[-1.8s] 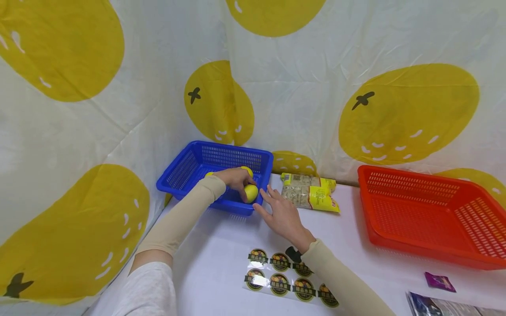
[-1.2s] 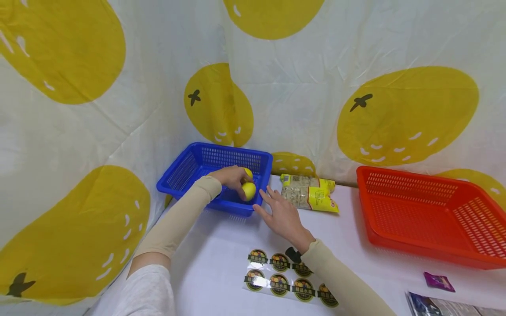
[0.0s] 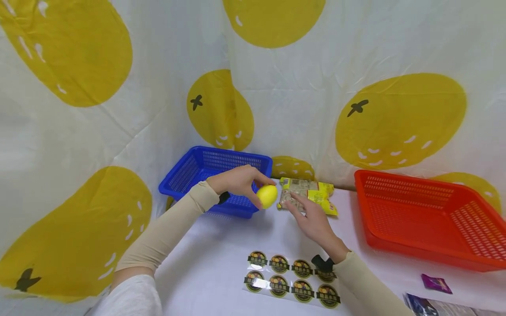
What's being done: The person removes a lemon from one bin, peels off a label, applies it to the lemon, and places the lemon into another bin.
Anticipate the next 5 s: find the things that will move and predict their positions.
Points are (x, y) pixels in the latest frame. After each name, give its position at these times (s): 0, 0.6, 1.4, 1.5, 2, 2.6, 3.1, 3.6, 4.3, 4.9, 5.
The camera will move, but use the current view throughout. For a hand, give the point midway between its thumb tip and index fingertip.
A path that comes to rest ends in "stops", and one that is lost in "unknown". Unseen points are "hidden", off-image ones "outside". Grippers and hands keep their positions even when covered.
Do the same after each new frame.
yellow lemon: (266, 196) (292, 213) (299, 222) stops
left hand: (275, 198) (302, 216) (309, 225) (308, 225) (308, 225) (305, 226) (303, 227) (304, 227) (304, 225) (300, 225) (298, 226)
right hand: (293, 198) (306, 207) (308, 218) (308, 218) (312, 220) (311, 222) (309, 225) (310, 226) stops

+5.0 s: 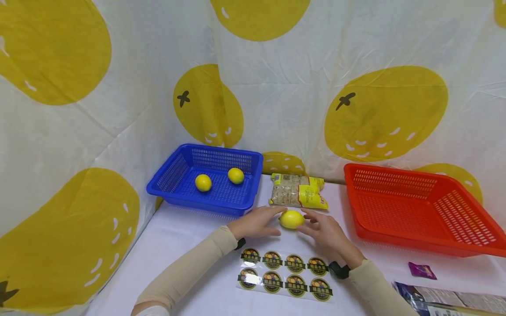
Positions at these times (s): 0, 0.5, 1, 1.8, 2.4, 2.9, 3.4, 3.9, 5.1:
left hand: (290, 222) (278, 230) (269, 241) (263, 253) (263, 255) (263, 257) (263, 258) (260, 256) (257, 257)
right hand: (304, 220) (310, 232) (296, 248) (285, 259) (286, 261) stops

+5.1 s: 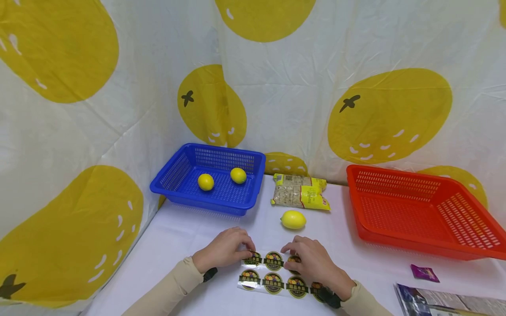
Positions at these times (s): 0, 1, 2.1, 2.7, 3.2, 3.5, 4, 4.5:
round black and gold sticker: (252, 258) (256, 258) (261, 249) (270, 243) (274, 239) stops
left hand: (258, 256) (259, 260) (265, 249) (272, 243) (277, 240) stops
right hand: (289, 263) (289, 264) (288, 263) (301, 235) (300, 217) stops

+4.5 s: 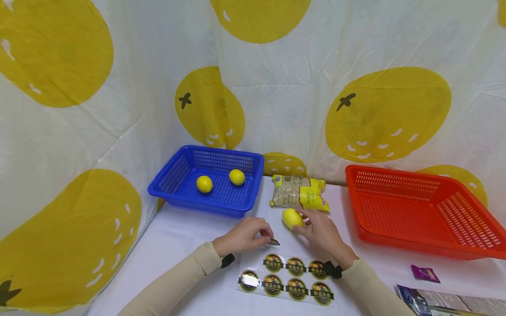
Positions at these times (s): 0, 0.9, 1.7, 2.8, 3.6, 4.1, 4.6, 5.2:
round black and gold sticker: (274, 241) (274, 242) (276, 241) (289, 221) stops
left hand: (276, 242) (277, 242) (278, 241) (294, 218) stops

